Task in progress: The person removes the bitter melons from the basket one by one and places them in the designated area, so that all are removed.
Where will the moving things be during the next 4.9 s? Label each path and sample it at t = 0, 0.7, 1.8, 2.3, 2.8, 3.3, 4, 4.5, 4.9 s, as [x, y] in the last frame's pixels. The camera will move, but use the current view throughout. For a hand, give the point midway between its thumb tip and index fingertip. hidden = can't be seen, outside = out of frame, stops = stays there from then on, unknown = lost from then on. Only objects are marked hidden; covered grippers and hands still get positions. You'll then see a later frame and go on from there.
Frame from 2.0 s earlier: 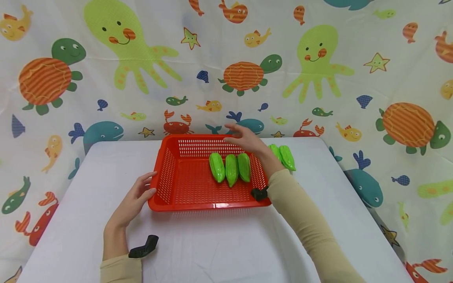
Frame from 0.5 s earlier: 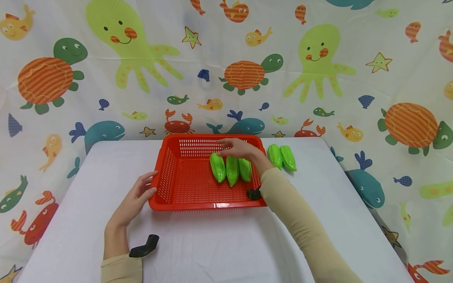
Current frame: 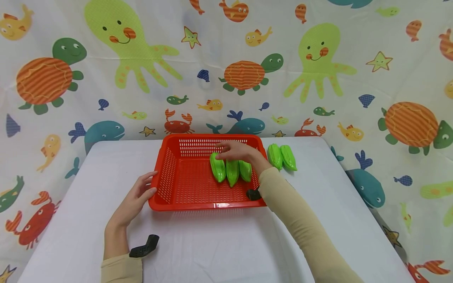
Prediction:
green toy bitter melon: [218, 167] [217, 168] [212, 168] [213, 168] [212, 160] [212, 151] [221, 139] [241, 132] [266, 129]
right hand: [211, 152] [206, 159] [200, 165] [200, 166] [199, 157] [200, 145] [210, 131] [232, 122] [260, 118]

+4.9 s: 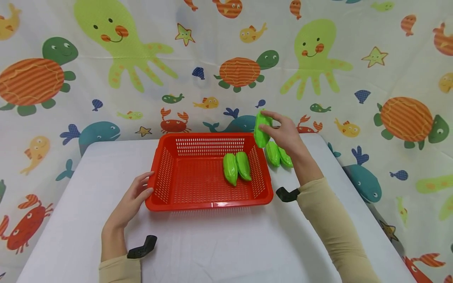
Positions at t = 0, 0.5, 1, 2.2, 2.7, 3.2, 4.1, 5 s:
green toy bitter melon: [263, 130] [279, 131] [291, 138] [298, 152] [297, 156] [297, 157] [296, 155] [294, 155]
right hand: [257, 118] [280, 122] [289, 129] [294, 147] [292, 152] [291, 151] [291, 148] [299, 137]

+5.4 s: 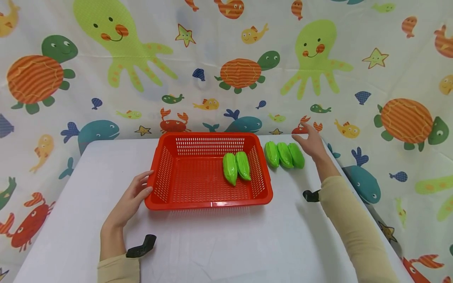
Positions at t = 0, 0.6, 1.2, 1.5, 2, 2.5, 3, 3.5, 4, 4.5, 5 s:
right hand: [294, 128] [270, 121] [258, 119] [255, 121] [246, 122] [237, 125] [233, 128] [227, 140] [225, 148] [224, 154] [219, 158]

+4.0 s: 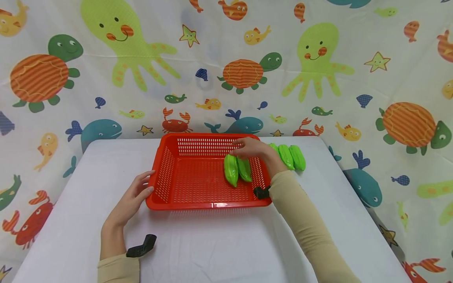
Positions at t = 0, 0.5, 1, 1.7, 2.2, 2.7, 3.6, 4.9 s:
green toy bitter melon: [231, 170] [231, 170] [227, 170] [225, 171] [226, 170] [226, 169] [225, 165] [237, 151]
right hand: [227, 149] [226, 154] [221, 158] [214, 164] [213, 166] [212, 166] [213, 159] [223, 143]

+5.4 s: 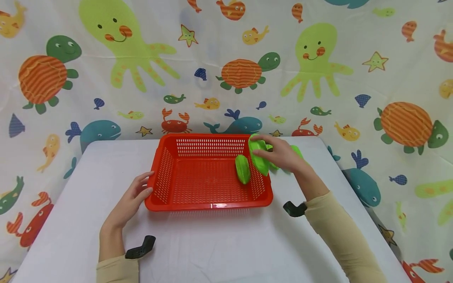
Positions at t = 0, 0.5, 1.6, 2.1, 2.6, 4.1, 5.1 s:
green toy bitter melon: [259, 156] [271, 162] [289, 177] [288, 182] [286, 185] [283, 184] [282, 182]
right hand: [248, 148] [262, 152] [282, 166] [280, 173] [278, 175] [278, 174] [283, 167]

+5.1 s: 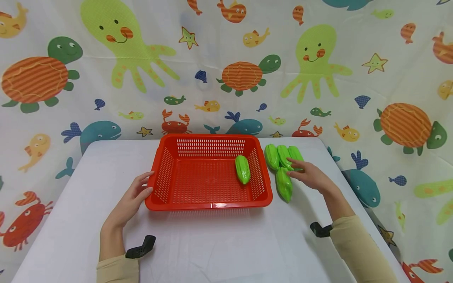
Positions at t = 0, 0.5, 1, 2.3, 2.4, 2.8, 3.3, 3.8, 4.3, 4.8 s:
right hand: [283, 168] [282, 155] [283, 136] [251, 124] [249, 125] [242, 129] [237, 135] [234, 138] [229, 148] [228, 155]

